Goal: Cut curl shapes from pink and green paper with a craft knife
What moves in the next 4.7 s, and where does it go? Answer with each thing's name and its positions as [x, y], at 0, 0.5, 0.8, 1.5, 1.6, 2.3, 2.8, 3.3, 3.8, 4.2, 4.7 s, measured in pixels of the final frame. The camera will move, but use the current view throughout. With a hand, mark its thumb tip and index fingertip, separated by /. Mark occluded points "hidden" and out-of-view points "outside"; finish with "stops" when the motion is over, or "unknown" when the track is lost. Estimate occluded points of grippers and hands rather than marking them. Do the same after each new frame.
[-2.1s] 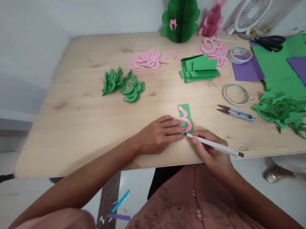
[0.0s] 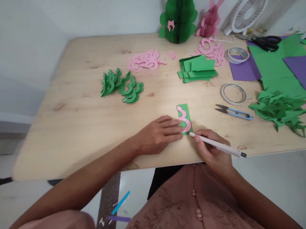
white pen with black tip: [217, 144] [218, 143] [219, 143] [219, 143] [219, 143] [227, 141] [208, 146] [202, 147] [200, 148] stops
left hand: [172, 137]/[184, 139] [173, 138]/[184, 139] [173, 138]/[184, 139] [173, 138]/[184, 139] [172, 138]/[184, 139] [173, 139]/[184, 140] [172, 139]/[184, 139] [171, 139]/[184, 139] [172, 139]/[186, 139] [172, 139]/[186, 138] [169, 131]/[183, 125]
right hand: [196, 137]/[194, 136] [198, 137]/[196, 135] [199, 136]/[197, 135] [200, 135]/[198, 134] [200, 135]/[198, 134] [205, 133]/[202, 128] [197, 137]/[189, 126] [195, 138]/[185, 126] [195, 138]/[185, 126] [195, 139]/[185, 125] [197, 139]/[186, 128]

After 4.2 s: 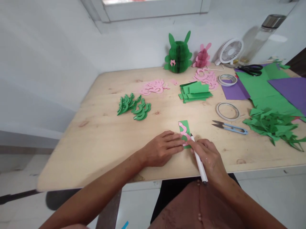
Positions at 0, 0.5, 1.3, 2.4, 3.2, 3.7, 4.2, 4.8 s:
left hand: [174, 152]/[186, 150] [171, 144]/[183, 138] [174, 138]/[182, 133] [174, 136]/[182, 132] [172, 139]/[183, 136] stops

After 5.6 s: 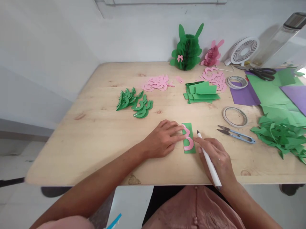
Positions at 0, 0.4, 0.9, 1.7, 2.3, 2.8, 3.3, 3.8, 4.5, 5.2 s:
white pen with black tip: [208, 159] [199, 149] [196, 149] [210, 163] [207, 164] [206, 164] [206, 164] [206, 163] [206, 165] [219, 146]
left hand: [174, 142]/[187, 138] [174, 141]/[186, 138] [174, 142]/[187, 137] [174, 141]/[186, 138] [174, 141]/[187, 138] [182, 145]/[187, 139] [185, 146]/[187, 138] stops
right hand: [200, 150]/[192, 140] [194, 142]/[185, 131] [194, 142]/[187, 133] [196, 154]/[188, 145] [195, 154]/[188, 147] [195, 155]/[188, 146] [195, 155]/[189, 147] [195, 154]/[189, 147] [195, 154]/[188, 146] [197, 146]/[194, 143]

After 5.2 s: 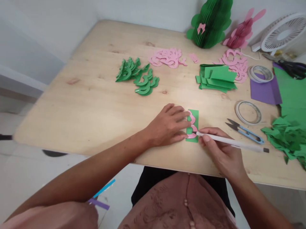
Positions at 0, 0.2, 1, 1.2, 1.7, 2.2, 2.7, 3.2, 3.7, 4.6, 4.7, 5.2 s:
white pen with black tip: [230, 141] [224, 136] [220, 137] [220, 137] [220, 137] [220, 139] [221, 140] [224, 140] [227, 140] [227, 143] [227, 143] [225, 144]
right hand: [203, 137]/[200, 133] [197, 132]/[198, 133] [195, 134]/[194, 135] [195, 133]/[194, 135] [195, 134]/[194, 135] [195, 135]/[194, 136] [196, 135]/[195, 136] [198, 135]/[197, 136] [200, 134]/[199, 137] [201, 133]/[200, 136] [200, 133]/[200, 136] [199, 132]/[199, 133]

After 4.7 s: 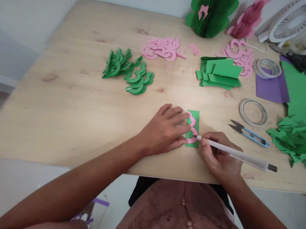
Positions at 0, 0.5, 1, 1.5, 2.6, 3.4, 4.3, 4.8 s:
white pen with black tip: [234, 152] [231, 153] [228, 152] [226, 152] [219, 150] [215, 150] [224, 146] [220, 146]
right hand: [203, 139]/[202, 142] [201, 138]/[201, 138] [201, 138]/[198, 137] [201, 138]/[199, 137] [199, 139]/[195, 136] [197, 141]/[191, 136] [201, 139]/[197, 135] [198, 138]/[194, 134]

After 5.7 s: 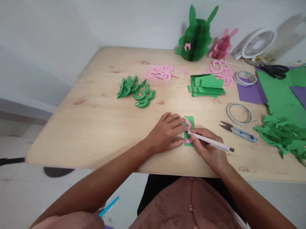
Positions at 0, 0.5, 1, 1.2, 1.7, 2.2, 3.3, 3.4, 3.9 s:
white pen with black tip: [209, 141] [210, 142] [211, 142] [212, 143] [214, 143] [214, 145] [216, 146] [220, 144] [213, 148]
right hand: [193, 136]/[190, 134] [194, 136]/[191, 134] [195, 137]/[192, 135] [195, 137]/[192, 135] [196, 138]/[193, 136] [196, 137]/[194, 138] [197, 138]/[196, 140] [197, 137]/[197, 138] [197, 138]/[193, 133]

